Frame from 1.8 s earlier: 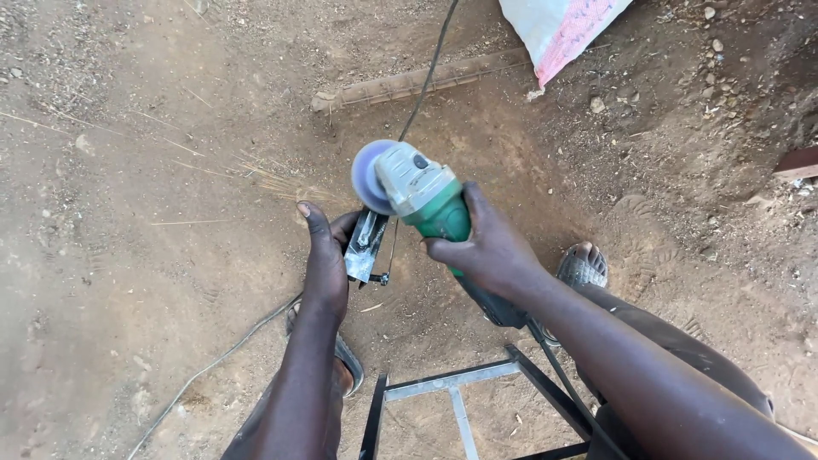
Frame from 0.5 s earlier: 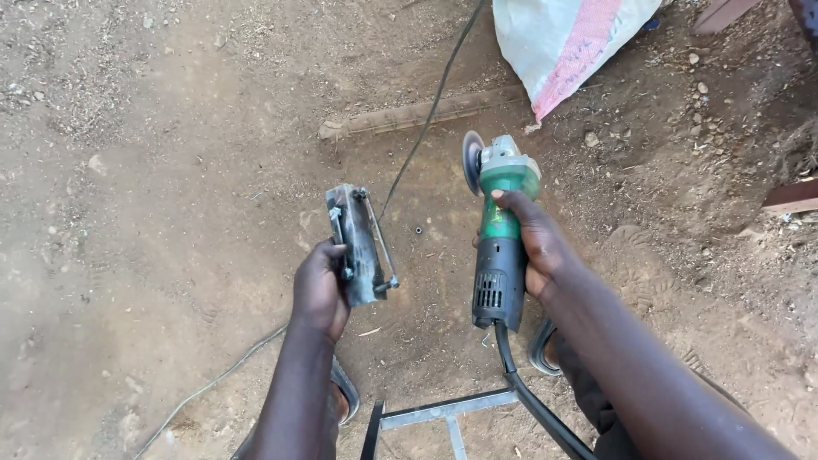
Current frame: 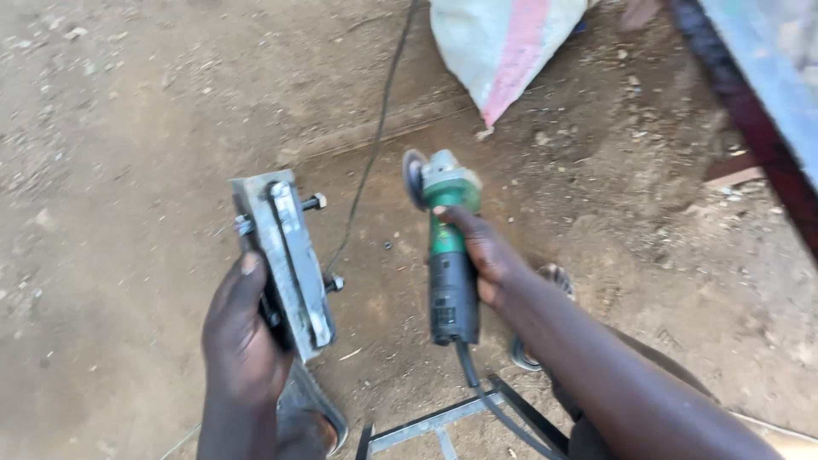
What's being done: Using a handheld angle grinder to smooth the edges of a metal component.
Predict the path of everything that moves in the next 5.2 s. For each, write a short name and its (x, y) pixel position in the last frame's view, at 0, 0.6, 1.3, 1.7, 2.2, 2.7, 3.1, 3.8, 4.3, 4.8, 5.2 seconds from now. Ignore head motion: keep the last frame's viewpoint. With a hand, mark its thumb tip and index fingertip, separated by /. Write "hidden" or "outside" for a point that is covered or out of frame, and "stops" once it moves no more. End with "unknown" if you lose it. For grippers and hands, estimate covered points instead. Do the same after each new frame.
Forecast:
green angle grinder: (451, 240) (448, 258) (403, 268) (407, 259) (406, 262) (410, 256) (390, 281) (395, 321) (393, 332) (394, 330) (398, 300)
steel angle bracket with bolts: (286, 262) (305, 270) (314, 300) (327, 320) (322, 326) (312, 305) (294, 286) (208, 279) (221, 270) (216, 268) (193, 276)
left hand: (257, 258)/(296, 248) (263, 252)/(285, 238) (269, 256)/(310, 266) (305, 263)/(331, 288) (304, 267)/(327, 293) (275, 262)/(306, 276) (237, 254)/(282, 243) (138, 277)/(170, 253) (156, 271)/(181, 237) (150, 275)/(176, 237) (98, 288)/(148, 245)
right hand: (437, 212)/(441, 220) (420, 273)/(438, 236) (390, 298)/(405, 253) (397, 296)/(411, 240) (400, 297)/(412, 239) (395, 286)/(410, 237) (387, 322)/(395, 266) (395, 354)/(389, 298) (387, 351)/(370, 315) (386, 347)/(370, 314) (386, 324)/(389, 291)

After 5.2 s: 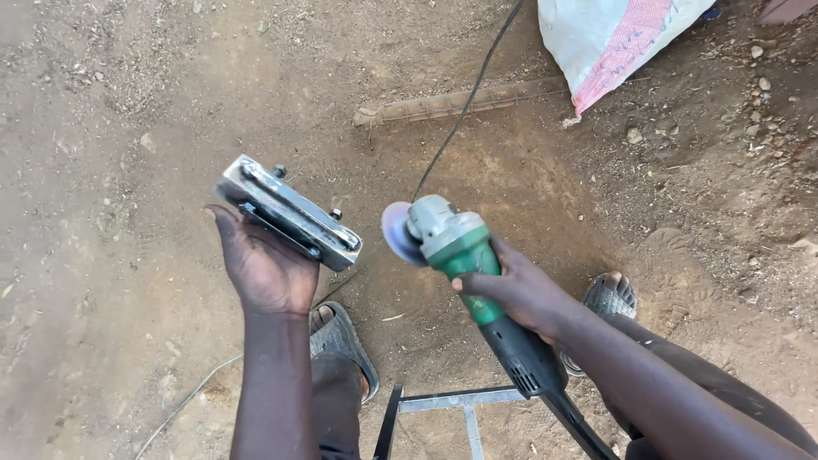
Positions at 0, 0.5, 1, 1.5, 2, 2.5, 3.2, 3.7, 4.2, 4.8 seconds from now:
green angle grinder: (473, 275) (481, 266) (482, 272) (482, 271) (485, 271) (485, 270) (486, 272) (486, 267) (485, 266) (522, 240)
steel angle bracket with bolts: (289, 213) (333, 223) (345, 212) (363, 214) (365, 213) (364, 212) (367, 214) (342, 210) (360, 220) (803, 195)
left hand: (214, 207)/(254, 178) (270, 190)/(305, 202) (273, 200)/(322, 195) (301, 201)/(360, 192) (302, 203)/(359, 193) (302, 202)/(356, 193) (307, 203)/(372, 196) (282, 199)/(338, 172) (298, 199)/(348, 172) (419, 304)/(430, 286)
right hand: (460, 296)/(463, 264) (462, 278)/(473, 252) (466, 282)/(469, 259) (465, 271)/(464, 259) (466, 270)/(466, 255) (468, 275)/(465, 253) (473, 281)/(460, 252) (476, 280)/(469, 237) (472, 289)/(474, 245) (514, 243)/(494, 216)

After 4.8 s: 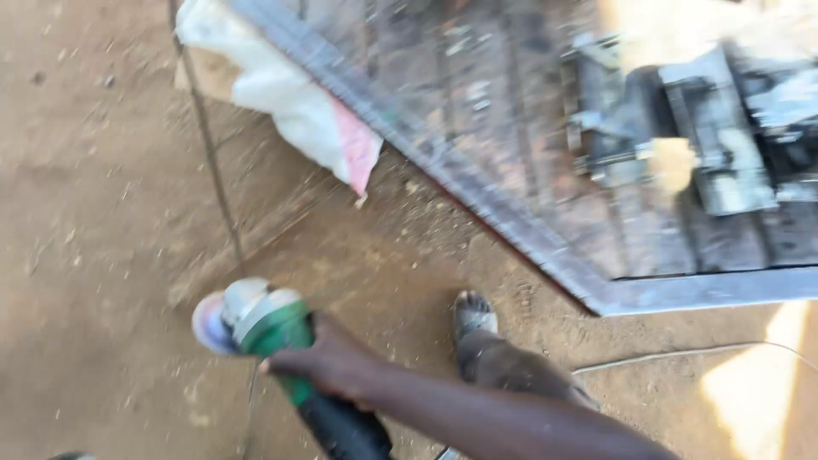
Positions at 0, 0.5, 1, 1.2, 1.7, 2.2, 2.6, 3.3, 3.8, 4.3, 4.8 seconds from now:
green angle grinder: (288, 351) (330, 352) (374, 354) (363, 282) (348, 298) (335, 314) (343, 337) (314, 391) (320, 386) (324, 389) (326, 377)
steel angle bracket with bolts: (402, 248) (754, 17) (745, 45) (745, 45) (745, 45) (745, 45) hidden hidden hidden hidden hidden
steel angle bracket with bolts: hidden hidden hidden hidden hidden hidden (165, 378) (213, 383) (228, 385) (221, 388) (228, 402)
left hand: outside/(210, 438) outside outside outside unknown

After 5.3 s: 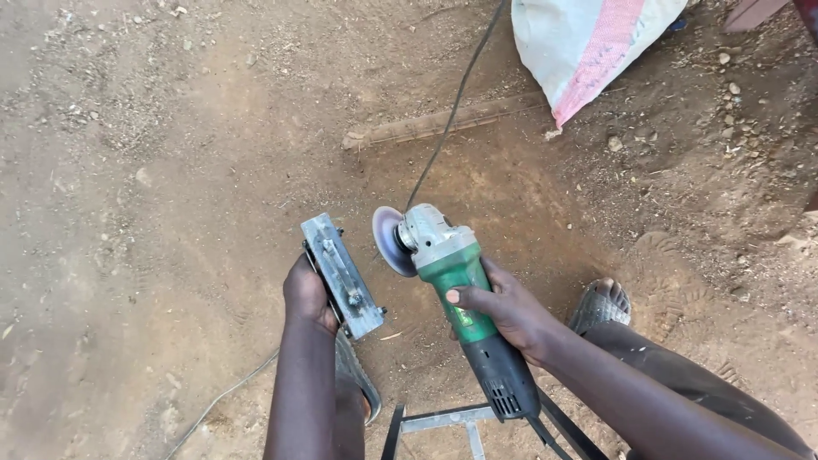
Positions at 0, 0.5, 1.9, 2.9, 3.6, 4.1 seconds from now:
green angle grinder: (460, 294) (461, 294) (454, 316) (454, 320) (462, 287) (455, 297)
steel angle bracket with bolts: (343, 276) (348, 279) (349, 283) (349, 280) (360, 274) (365, 286)
left hand: (309, 243)/(334, 238) (314, 248)/(332, 248) (307, 239)/(327, 255) (304, 239)/(321, 255) (306, 234)/(342, 239) (328, 243)/(348, 250)
right hand: (446, 302)/(446, 272) (446, 304)/(445, 274) (440, 329)/(431, 293) (441, 336)/(435, 296) (452, 308)/(452, 268) (446, 332)/(443, 277)

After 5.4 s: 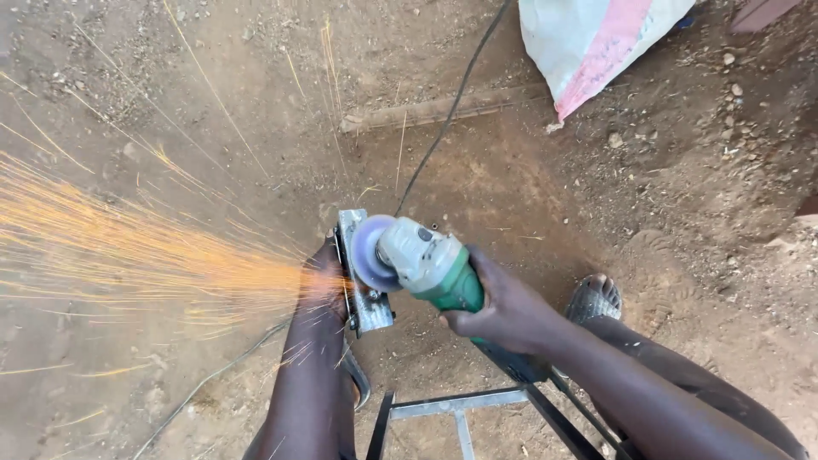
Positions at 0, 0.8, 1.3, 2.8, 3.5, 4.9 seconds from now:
steel angle bracket with bolts: (363, 272) (365, 273) (363, 269) (361, 267) (345, 259) (317, 240)
left hand: (327, 222)/(346, 229) (330, 226)/(348, 232) (328, 224)/(347, 230) (325, 226)/(342, 231) (316, 226)/(333, 230) (267, 208)/(292, 207)
right hand: (448, 325)/(450, 267) (453, 323)/(457, 268) (460, 319)/(461, 267) (451, 312)/(455, 251) (451, 323)/(455, 263) (451, 307)/(461, 263)

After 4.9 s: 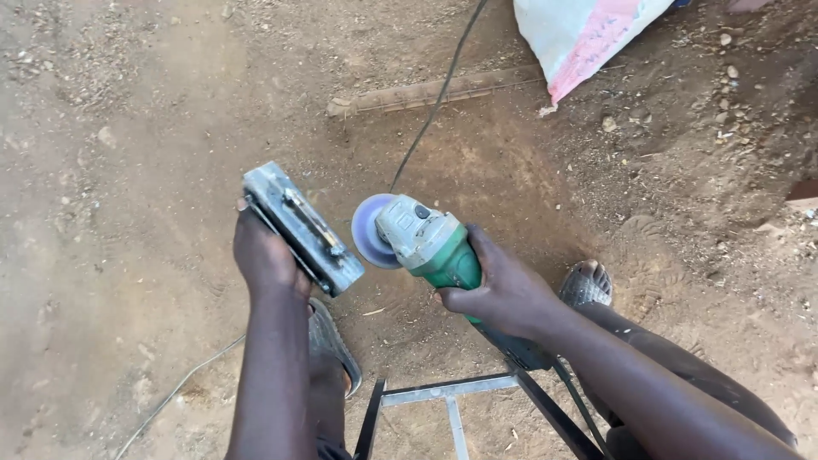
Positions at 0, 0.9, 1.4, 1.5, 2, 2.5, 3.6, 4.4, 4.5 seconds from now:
steel angle bracket with bolts: (303, 229) (319, 231) (346, 251) (343, 252) (351, 257) (349, 255) (335, 240) (310, 233) (309, 232)
left hand: (248, 195)/(276, 194) (262, 193)/(290, 201) (310, 209)/(330, 213) (307, 207)/(328, 211) (313, 208)/(333, 211) (313, 211)/(333, 214) (288, 204)/(316, 204) (251, 204)/(276, 204) (258, 200)/(284, 198)

